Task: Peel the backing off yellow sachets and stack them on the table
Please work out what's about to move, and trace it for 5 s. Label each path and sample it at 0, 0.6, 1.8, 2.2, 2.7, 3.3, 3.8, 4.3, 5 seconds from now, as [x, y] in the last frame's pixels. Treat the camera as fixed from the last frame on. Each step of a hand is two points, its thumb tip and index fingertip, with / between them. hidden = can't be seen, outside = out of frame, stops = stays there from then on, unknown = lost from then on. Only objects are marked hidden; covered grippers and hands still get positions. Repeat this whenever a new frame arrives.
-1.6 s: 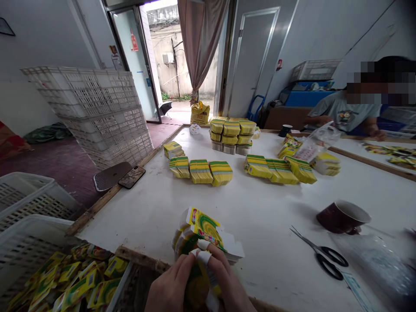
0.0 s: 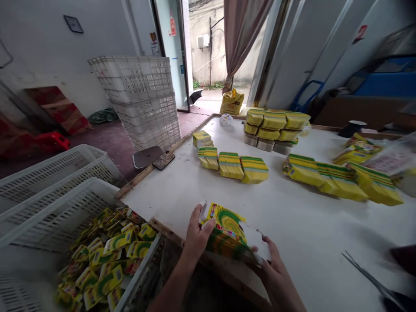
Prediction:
stack of flat yellow cartons: [229, 235] [216, 212] [222, 212] [222, 212] [222, 212] [222, 212] [222, 212] [216, 212] [211, 223]
yellow-green carton: hidden hidden [209, 239] [225, 269] [242, 274] [223, 258] [220, 254] hidden hidden
left hand: [213, 214]/[204, 202] [204, 205]/[195, 195] [201, 240]/[201, 226] [223, 288]/[223, 233] [240, 291]/[236, 248] [222, 270]/[219, 239] [221, 272]/[219, 238] [175, 231]/[161, 208] [198, 214]/[191, 206]
right hand: [256, 242]/[257, 231] [241, 220]/[233, 205] [225, 248]/[224, 242] [244, 261]/[236, 274] [236, 255]/[227, 234] [233, 273]/[226, 238] [228, 270]/[224, 243] [230, 228]/[221, 187] [223, 237]/[216, 207]

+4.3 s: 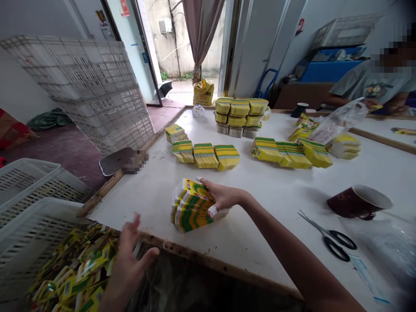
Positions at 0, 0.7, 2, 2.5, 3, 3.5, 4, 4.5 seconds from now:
stack of flat yellow cartons: [194, 206] [189, 217] [195, 217] stops
yellow-green carton: hidden hidden [209, 203] [158, 254] [202, 291] [218, 261] [209, 273] [208, 269]
left hand: [149, 238]/[133, 216] [175, 212]/[169, 205] [165, 220]/[156, 208] [135, 263]/[171, 236] [179, 280]/[191, 245] [223, 276]/[205, 243] [219, 272]/[214, 243] [209, 287]/[208, 254]
right hand: [208, 218]/[196, 181] [203, 229]/[194, 201] [216, 222]/[223, 195] [184, 287]/[186, 264] [226, 265]/[220, 280] [229, 256]/[217, 239] [210, 276]/[204, 240] [220, 290]/[204, 271]

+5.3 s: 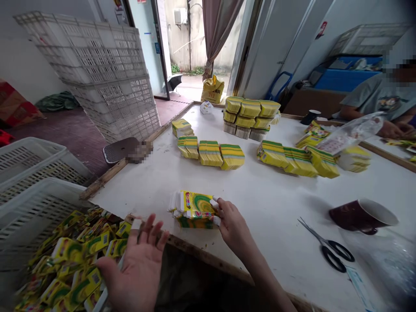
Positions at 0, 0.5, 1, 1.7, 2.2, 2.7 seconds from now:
yellow-green carton: [198, 204] [188, 227] [190, 257] [213, 260] [206, 272] [210, 263]
left hand: [91, 256]/[140, 216] [155, 282]/[161, 222] [191, 258]/[197, 249] [214, 279]/[200, 236] [214, 272]/[206, 241] [210, 282]/[207, 242]
right hand: [221, 216]/[213, 200] [206, 234]/[208, 214] [207, 266]/[206, 254] [229, 260]/[226, 225] [210, 277]/[202, 245] [215, 284]/[208, 268]

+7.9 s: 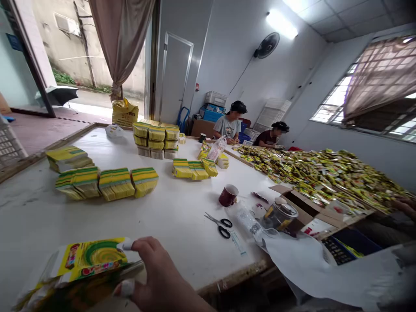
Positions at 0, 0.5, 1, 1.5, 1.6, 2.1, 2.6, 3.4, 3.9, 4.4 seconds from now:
stack of flat yellow cartons: [81, 276] [85, 278] [83, 276] [84, 275] [89, 272] [89, 272] [82, 268] stops
yellow-green carton: hidden hidden hidden hidden hidden [95, 257] outside outside outside outside
right hand: [119, 303]/[122, 257] [135, 271]/[119, 253] [129, 271]/[119, 250] [125, 269]/[117, 251] [128, 268]/[115, 253] [128, 266]/[118, 246] outside/[74, 310] outside [121, 305]/[108, 292] outside

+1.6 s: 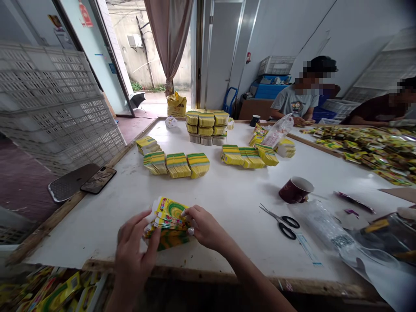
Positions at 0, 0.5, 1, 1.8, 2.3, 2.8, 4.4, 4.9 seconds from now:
yellow-green carton: hidden [171, 216] [136, 265] [169, 293] [191, 268] [183, 287] hidden hidden
yellow-green carton: hidden hidden hidden hidden hidden hidden [123, 302] [163, 282]
left hand: [159, 231]/[155, 222] [159, 234]/[158, 224] [106, 303]/[131, 237] [145, 266]/[152, 244] [191, 287]/[174, 255] [192, 291]/[180, 252] outside/[144, 260] [157, 289]/[164, 278]
right hand: [192, 232]/[183, 218] [192, 230]/[185, 214] [178, 275]/[166, 247] [191, 264]/[184, 275] [194, 257]/[182, 243] [184, 285]/[168, 259] outside/[156, 276] [183, 274]/[194, 280]

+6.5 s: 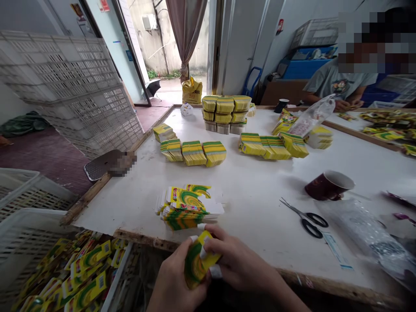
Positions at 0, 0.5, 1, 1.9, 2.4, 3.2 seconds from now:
yellow-green carton: hidden [186, 200] [147, 267] [200, 257] [200, 255] [198, 261]
left hand: [203, 273]/[198, 242] [66, 290]/[121, 227] unknown
right hand: [210, 275]/[200, 259] [206, 211]/[200, 195] [172, 296]/[173, 249] [206, 254]/[198, 234] [203, 256]/[188, 239] [209, 275]/[194, 269]

